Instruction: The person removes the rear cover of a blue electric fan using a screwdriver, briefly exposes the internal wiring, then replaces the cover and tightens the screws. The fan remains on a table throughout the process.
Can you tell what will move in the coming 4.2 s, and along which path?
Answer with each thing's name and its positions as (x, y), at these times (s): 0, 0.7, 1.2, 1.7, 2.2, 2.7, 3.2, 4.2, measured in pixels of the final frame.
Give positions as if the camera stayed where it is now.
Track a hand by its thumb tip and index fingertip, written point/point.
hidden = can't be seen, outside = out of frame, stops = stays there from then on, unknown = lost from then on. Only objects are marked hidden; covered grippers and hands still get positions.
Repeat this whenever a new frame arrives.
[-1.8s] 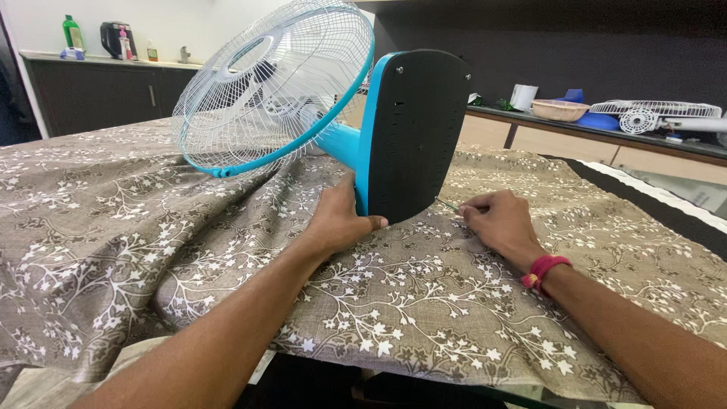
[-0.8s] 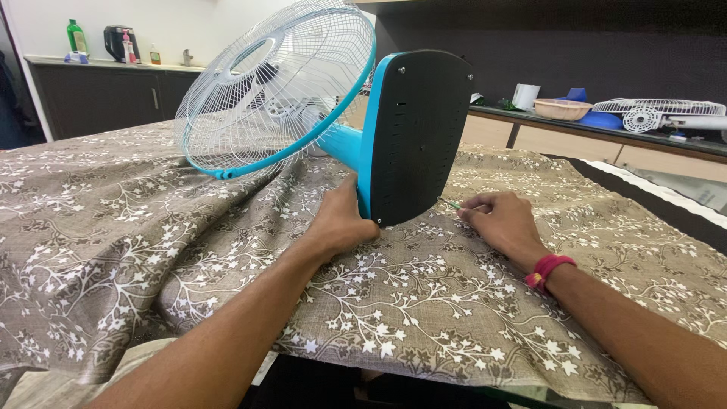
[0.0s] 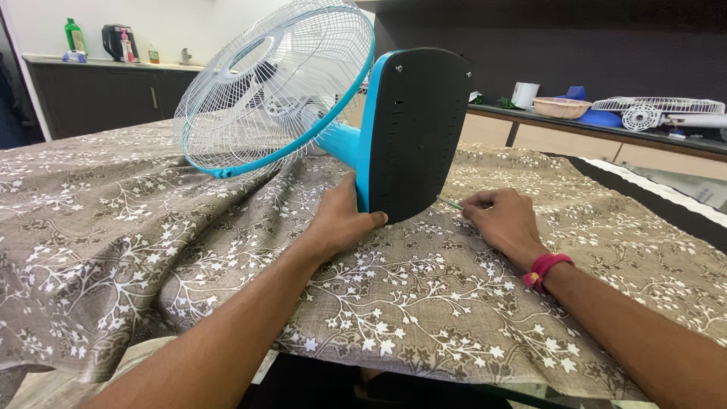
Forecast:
green screwdriver: (460, 208) (462, 207) (461, 209) (461, 208) (460, 207) (462, 205) (460, 208) (419, 206)
left hand: (383, 221)/(366, 185) (384, 221)/(368, 184) (384, 219)/(367, 187) (384, 222)/(364, 185) (384, 225)/(364, 189) (383, 227)/(364, 188) (380, 227)/(361, 190) (396, 198)/(385, 178)
right hand: (467, 210)/(466, 207) (466, 209)/(464, 207) (470, 205)/(465, 210) (467, 211)/(467, 213) (464, 214)/(464, 211) (466, 206)/(463, 208) (464, 205)/(461, 208) (401, 223)/(407, 230)

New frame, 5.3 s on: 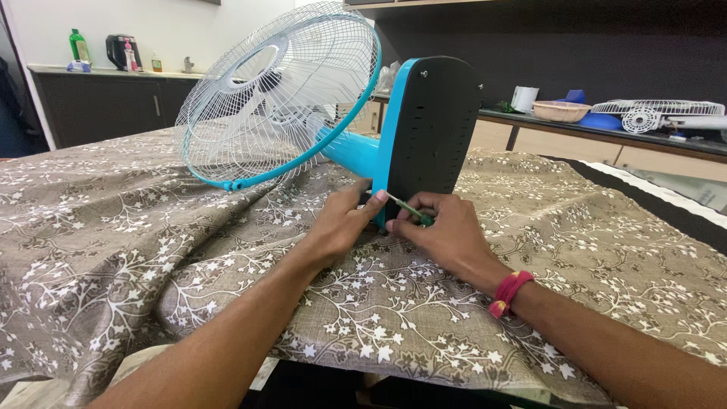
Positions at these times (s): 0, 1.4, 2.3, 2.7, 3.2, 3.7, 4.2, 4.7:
green screwdriver: (417, 214) (415, 215) (499, 206) (522, 214) (539, 234) stops
small silver screw: (389, 229) (392, 227) (477, 219) (505, 228) hidden hidden hidden hidden
small silver screw: (424, 74) (424, 74) (424, 74) (424, 74) (424, 74) (424, 74) (417, 78) (453, 102)
left hand: (385, 190)/(373, 183) (384, 192)/(372, 191) (386, 189)/(377, 186) (388, 190)/(371, 191) (386, 191)/(369, 188) (397, 200)/(365, 129) (397, 202)/(367, 127) (399, 201)/(371, 125)
right hand: (396, 229)/(407, 230) (399, 232)/(399, 226) (480, 218)/(483, 212) (506, 229)/(507, 217) (515, 212)/(520, 207) (437, 60)/(431, 88) (422, 78)/(418, 72) (465, 105)/(458, 102)

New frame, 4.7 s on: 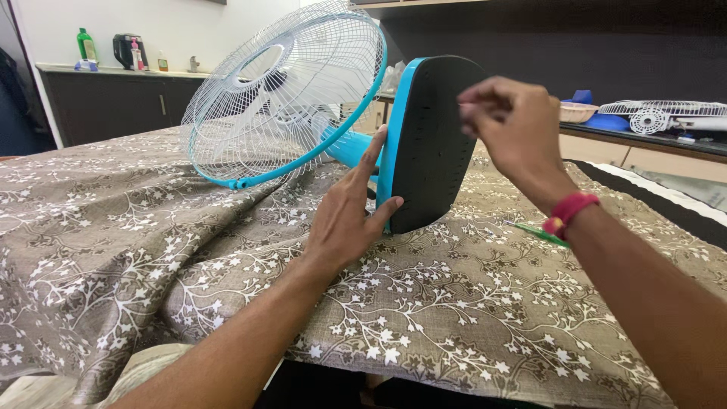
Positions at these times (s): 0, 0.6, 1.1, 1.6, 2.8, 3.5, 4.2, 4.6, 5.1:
small silver screw: (460, 102) (493, 231) hidden hidden hidden hidden hidden hidden hidden
small silver screw: (486, 85) (486, 85) (486, 85) (486, 85) (480, 86) (484, 88) (485, 232) hidden hidden
left hand: (405, 201)/(378, 125) (401, 202)/(372, 129) (400, 201)/(373, 131) (398, 201)/(372, 158) (399, 201)/(373, 160) (398, 203)/(373, 160) (398, 202)/(374, 160) (398, 202)/(374, 160) (398, 210)/(367, 172)
right hand: (472, 105)/(466, 102) (493, 231)/(498, 225) (494, 220)/(497, 221) (493, 66)/(492, 75) (488, 87)/(487, 82) (492, 83)/(491, 82) (488, 228)/(485, 227) (488, 193)/(486, 196) (458, 198)/(458, 203)

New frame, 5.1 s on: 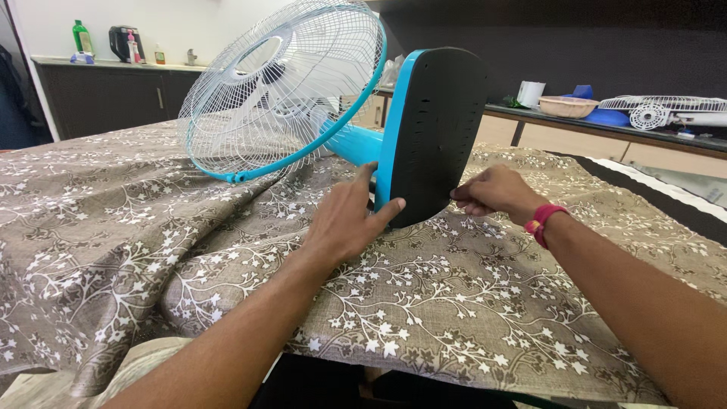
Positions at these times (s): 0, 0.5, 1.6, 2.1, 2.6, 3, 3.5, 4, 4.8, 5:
small silver screw: (451, 197) (450, 201) (448, 200) (450, 199) (461, 165) (464, 163) (461, 170) (460, 172) stops
left hand: (399, 205)/(367, 167) (402, 207)/(364, 168) (401, 205)/(365, 161) (389, 213)/(366, 175) (385, 219)/(375, 176) (386, 223)/(375, 189) (387, 204)/(373, 186) (386, 208)/(370, 187) (386, 209)/(368, 185) (389, 203)/(369, 180)
right hand: (459, 194)/(459, 199) (455, 199)/(458, 205) (455, 195)/(452, 196) (456, 194)/(451, 200) (469, 164)/(467, 162) (471, 156)/(473, 154) (467, 168)/(465, 175) (466, 170)/(465, 174) stops

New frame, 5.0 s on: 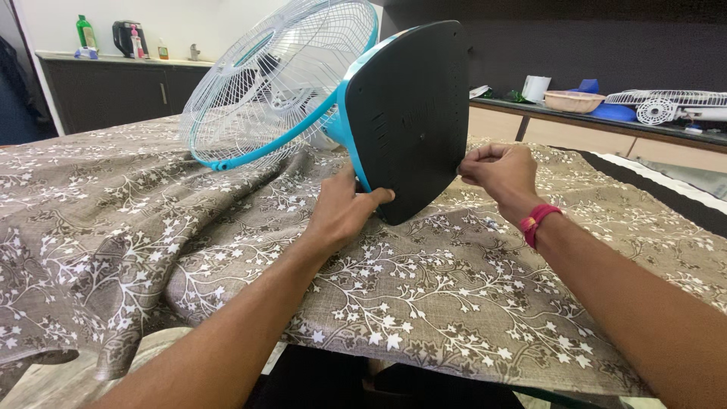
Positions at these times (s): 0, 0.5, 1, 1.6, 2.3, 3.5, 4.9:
blue electric table fan: (325, 111) (325, 110) (325, 109) (319, 108) (324, 106) (306, 111) (339, 110)
black plastic base cover: (410, 119) (410, 119) (410, 119) (410, 119) (410, 119) (417, 122) (579, 211)
small silver screw: (459, 170) (462, 166) (461, 169) (457, 172) (493, 228) hidden hidden
left hand: (389, 196)/(369, 173) (390, 167)/(372, 190) (388, 174)/(343, 111) (387, 179)/(348, 87) (386, 177)/(343, 90) (395, 109)/(367, 58) (342, 132)/(347, 62)
right hand: (463, 167)/(465, 164) (470, 166)/(458, 175) (466, 168)/(465, 172) (465, 172)/(464, 167) (497, 223)/(490, 225) (460, 14)/(467, 42) (555, 217)/(546, 206)

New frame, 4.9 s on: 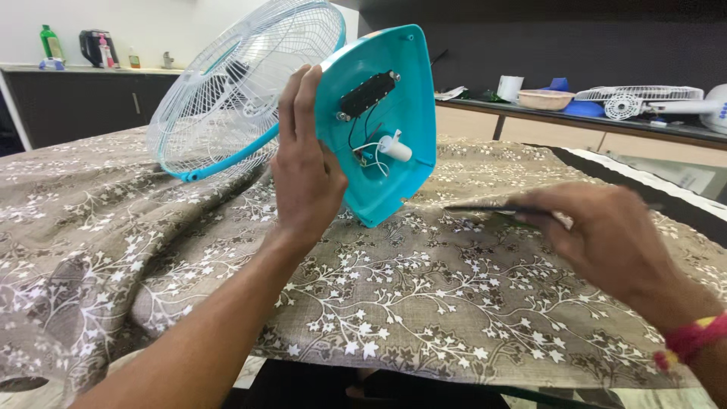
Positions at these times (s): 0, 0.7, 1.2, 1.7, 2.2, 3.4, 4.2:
black plastic base cover: (545, 209) (537, 225) (541, 238) (546, 199) (540, 212) stops
left hand: (314, 139)/(313, 70) (317, 144)/(301, 77) (330, 143)/(309, 86) (331, 143)/(301, 87) stops
right hand: (526, 216)/(517, 205) (525, 254)/(512, 222) (473, 240)/(461, 196) (511, 194)/(510, 182) (386, 124)/(391, 136) (366, 132)/(377, 121) (372, 123)/(369, 122)

